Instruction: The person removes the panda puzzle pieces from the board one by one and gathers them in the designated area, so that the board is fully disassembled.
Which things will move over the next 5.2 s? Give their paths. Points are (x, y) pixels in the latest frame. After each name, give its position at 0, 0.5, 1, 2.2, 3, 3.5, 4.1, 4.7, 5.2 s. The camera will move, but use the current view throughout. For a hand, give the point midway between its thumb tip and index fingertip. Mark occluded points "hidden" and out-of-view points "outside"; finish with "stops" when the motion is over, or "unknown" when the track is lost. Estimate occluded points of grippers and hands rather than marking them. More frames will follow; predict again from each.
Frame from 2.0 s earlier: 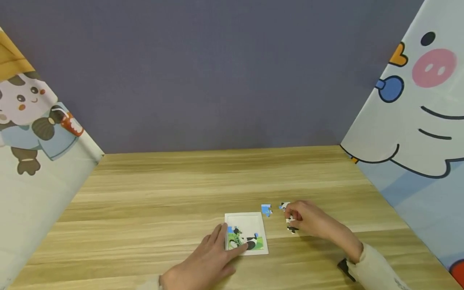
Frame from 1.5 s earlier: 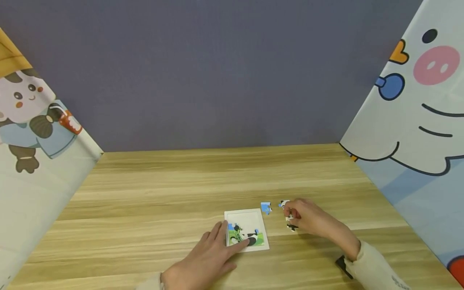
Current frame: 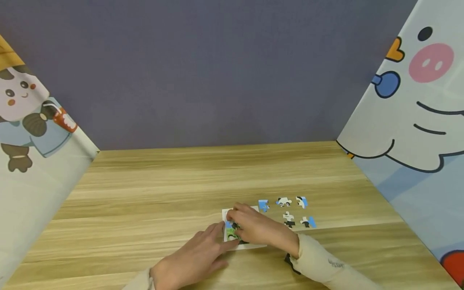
blue, green and black puzzle piece: (231, 226) (231, 226) (236, 225) (270, 220) (269, 220) hidden hidden hidden (271, 221)
green corner puzzle piece with blue tab: (256, 236) (256, 236) (256, 236) (256, 236) (256, 236) (256, 234) (256, 235) (255, 236) (280, 236)
left hand: (236, 256) (236, 257) (235, 258) (236, 259) (236, 257) (236, 256) (247, 253) stops
right hand: (233, 231) (234, 227) (239, 227) (270, 221) (269, 223) (255, 234) (255, 241) (257, 239) (282, 240)

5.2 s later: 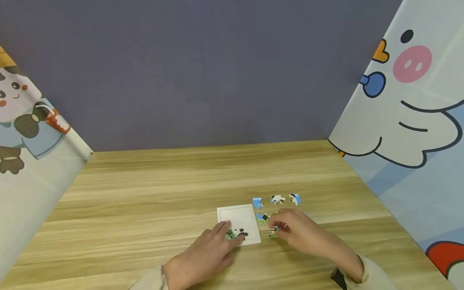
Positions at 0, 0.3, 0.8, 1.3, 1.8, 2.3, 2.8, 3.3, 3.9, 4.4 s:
green corner puzzle piece with blue tab: (273, 231) (293, 234) (310, 235) stops
black, white and green edge puzzle piece: (241, 234) (241, 234) (241, 234) (241, 234) (241, 234) (241, 234) (238, 235) (238, 236) (239, 235) (268, 225)
left hand: (240, 250) (240, 251) (240, 253) (240, 255) (236, 252) (229, 253) stops
right hand: (276, 235) (293, 236) (310, 235) (310, 242) (295, 235) (248, 234) (240, 240) (240, 239) (244, 235) (273, 228)

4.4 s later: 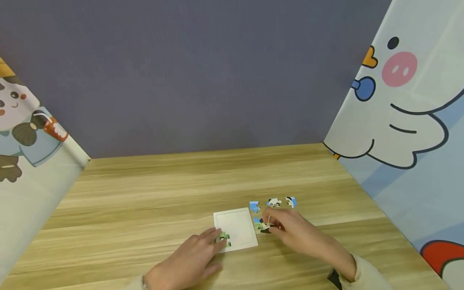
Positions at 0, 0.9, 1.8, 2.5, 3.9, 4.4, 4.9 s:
black, white and green edge puzzle piece: (264, 227) (282, 240) (281, 239) hidden (283, 240) stops
left hand: (225, 256) (225, 255) (224, 255) (224, 253) (221, 234) stops
right hand: (269, 230) (284, 241) (285, 243) (270, 238) (227, 243) (226, 243) (225, 238)

